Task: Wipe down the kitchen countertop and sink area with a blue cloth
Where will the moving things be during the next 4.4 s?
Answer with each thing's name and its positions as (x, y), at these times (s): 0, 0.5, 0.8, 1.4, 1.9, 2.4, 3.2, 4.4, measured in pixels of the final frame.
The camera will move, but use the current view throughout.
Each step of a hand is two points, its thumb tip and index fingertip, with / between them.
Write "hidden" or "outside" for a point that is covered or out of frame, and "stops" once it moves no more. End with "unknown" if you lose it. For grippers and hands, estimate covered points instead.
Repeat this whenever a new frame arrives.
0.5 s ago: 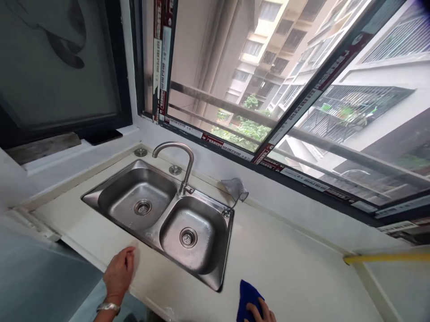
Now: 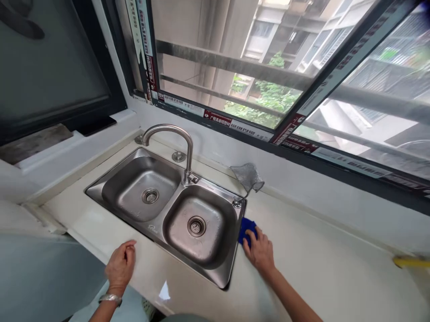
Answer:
blue cloth: (247, 232) (255, 197) (249, 221) (230, 280) (226, 285) (165, 243) (175, 192) (207, 280)
right hand: (245, 238)/(246, 232) (250, 200)/(254, 193) (247, 227)/(248, 216) (228, 295)/(225, 282) (213, 280)/(214, 277) (163, 246)/(164, 244) (172, 194)/(172, 190) (203, 282)/(202, 275)

